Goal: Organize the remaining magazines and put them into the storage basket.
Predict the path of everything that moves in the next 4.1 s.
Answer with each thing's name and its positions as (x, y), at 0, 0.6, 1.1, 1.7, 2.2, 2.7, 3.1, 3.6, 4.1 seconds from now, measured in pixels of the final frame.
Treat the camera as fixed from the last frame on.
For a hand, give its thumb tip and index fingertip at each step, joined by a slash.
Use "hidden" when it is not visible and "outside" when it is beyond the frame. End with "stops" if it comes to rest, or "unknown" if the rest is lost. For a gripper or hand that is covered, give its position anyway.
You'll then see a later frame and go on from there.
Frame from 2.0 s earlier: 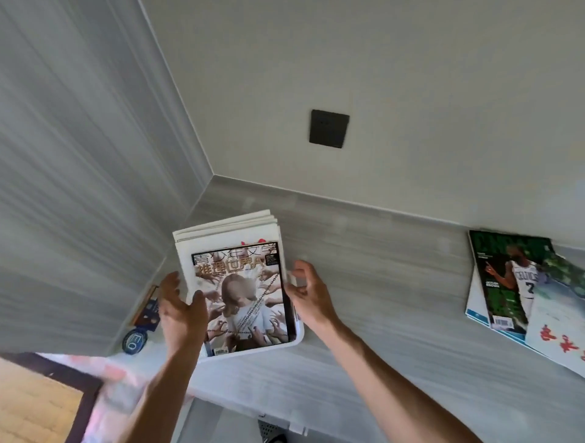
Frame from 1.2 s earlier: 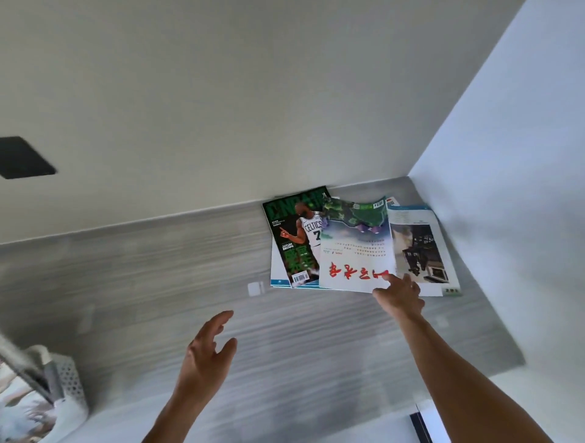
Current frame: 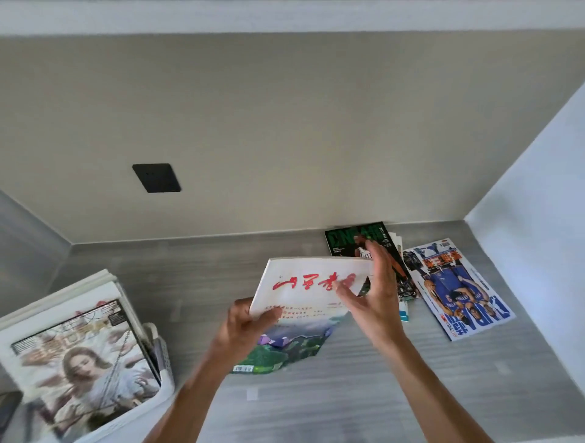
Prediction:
white magazine with lotus cover: (297, 311) (290, 339) (144, 308) (98, 354) (114, 366) stops
left hand: (284, 315)/(284, 314) (247, 340)/(257, 333) (37, 343)/(33, 320) outside (41, 374)/(32, 348) (248, 360)/(257, 330) (360, 344)/(369, 319) (383, 340)/(396, 325) (384, 317)/(402, 307)
right hand: (337, 283)/(361, 245) (322, 330)/(318, 324) (167, 298)/(151, 298) (115, 322)/(95, 325) (183, 355)/(173, 349) (373, 343)/(370, 340) (455, 330)/(461, 321) (449, 327)/(450, 311) (500, 311)/(498, 302)

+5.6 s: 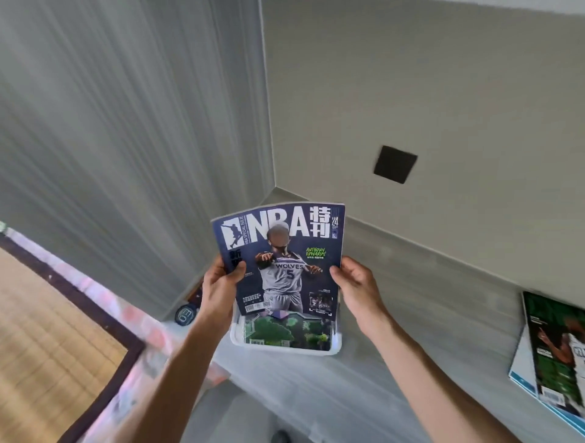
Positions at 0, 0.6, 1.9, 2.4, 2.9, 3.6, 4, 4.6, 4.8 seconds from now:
dark blue NBA magazine: (282, 260) (285, 286) (285, 288) (285, 288) (285, 288) hidden hidden hidden hidden
green NBA magazine with Celtics player: (558, 352) (558, 352) outside (446, 388) (376, 350) (288, 292) (282, 287) (297, 292) (297, 292)
white magazine with lotus cover: (526, 370) (526, 370) (526, 370) (526, 370) (526, 370) (526, 370) (526, 370) (526, 370) (560, 362)
left hand: (247, 270)/(248, 251) (284, 291)/(276, 264) (533, 415)/(542, 394) (479, 401)/(480, 379) (371, 363)/(373, 332) (250, 292)/(254, 279) (319, 300)/(318, 270) (538, 399)/(539, 360) (543, 421)/(539, 380)
right hand: (331, 273)/(322, 263) (368, 325)/(366, 314) outside outside (421, 372)/(420, 340) (316, 291)/(321, 282) (386, 357)/(390, 345) outside outside

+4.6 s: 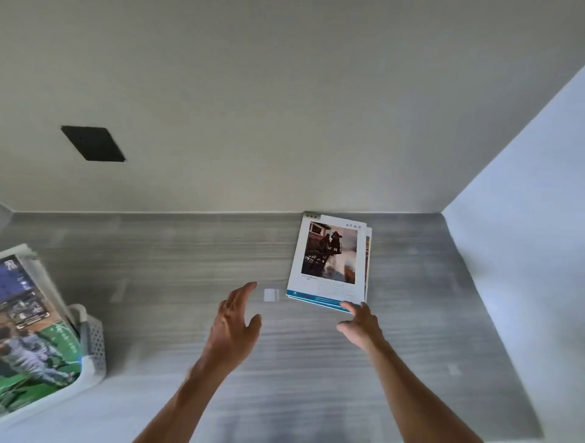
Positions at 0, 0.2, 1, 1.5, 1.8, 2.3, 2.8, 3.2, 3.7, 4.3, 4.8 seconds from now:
white magazine with lotus cover: (329, 259) (330, 260) (329, 260) (326, 262) (325, 263) (258, 269) (212, 302) (34, 303) (36, 338) (15, 340) (15, 340)
left hand: (255, 317)/(253, 282) (267, 331)/(263, 298) (282, 324)/(279, 294) (273, 334)/(274, 307) (266, 344)/(269, 316) (299, 291)/(283, 283) (169, 343)/(168, 324) outside outside (52, 329)/(42, 292) (265, 327)/(268, 290)
right hand: (343, 323)/(343, 304) (338, 314)/(342, 301) (336, 308)/(345, 297) (339, 294)/(363, 286) (342, 297)/(364, 291) (283, 339)/(282, 318) (245, 300)/(237, 287) (51, 292)/(25, 295) (32, 319)/(29, 314) (171, 327)/(173, 317) (358, 331)/(359, 335)

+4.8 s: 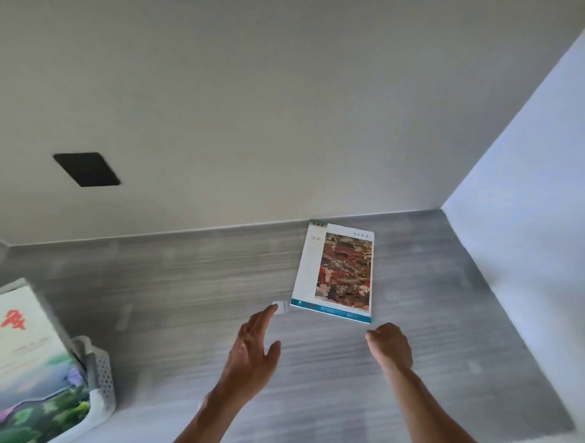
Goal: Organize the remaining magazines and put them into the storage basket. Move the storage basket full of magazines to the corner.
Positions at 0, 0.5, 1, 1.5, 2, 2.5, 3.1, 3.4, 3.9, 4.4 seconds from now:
white and pink magazine: (335, 271) (331, 272) (288, 279) (213, 320) (197, 358) (33, 352) (68, 369) (128, 367) (170, 371) (162, 383)
white plastic storage basket: (93, 393) (93, 393) (93, 393) (93, 393) (93, 393) (93, 393) outside outside outside outside
stack of magazines: (15, 305) (15, 305) (15, 305) (15, 305) (15, 305) (28, 300) (44, 295) (104, 291) (155, 297) (158, 353)
left hand: (277, 341)/(276, 302) (301, 322)/(298, 287) (310, 300)/(298, 287) (183, 358)/(189, 331) (106, 405)/(109, 390) outside outside outside/(19, 428) (61, 417)/(47, 369) (52, 429)/(54, 375)
right hand: (372, 336)/(373, 340) (352, 307)/(376, 312) (311, 335)/(306, 330) (236, 341)/(247, 303) (208, 351)/(201, 352) (17, 343)/outside (89, 398)/(91, 387) (158, 399)/(151, 396) (151, 365)/(168, 321) (124, 389)/(140, 348)

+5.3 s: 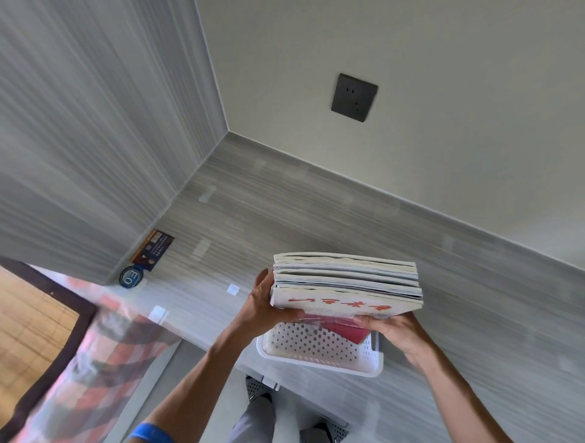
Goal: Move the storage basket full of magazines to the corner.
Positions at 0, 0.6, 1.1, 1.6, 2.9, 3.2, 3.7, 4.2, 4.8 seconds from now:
white and pink magazine: (340, 312) (336, 311) (333, 319) (317, 316) (129, 229) (123, 226) (131, 213) (130, 212) (108, 209)
white plastic storage basket: (320, 343) (325, 347) (326, 350) (324, 361) (94, 246) (88, 244) (87, 234) stops
stack of magazines: (346, 285) (342, 279) (331, 282) (324, 278) (133, 207) (126, 206) (130, 200) (129, 198) (114, 195)
left hand: (304, 316)/(297, 276) (281, 346)/(268, 323) (280, 350)/(255, 346) (303, 361)/(292, 343) (165, 266)/(156, 282) (161, 262)/(165, 270) (118, 250)/(94, 248) (122, 253)/(97, 240) (109, 254)/(68, 231)
right hand: (353, 324)/(357, 307) (357, 329)/(357, 309) (350, 319)/(335, 240) (320, 301)/(318, 245) (102, 216)/(49, 193) (97, 205)/(39, 172) (156, 199)/(159, 166) (156, 192)/(142, 180) (134, 166)/(109, 130)

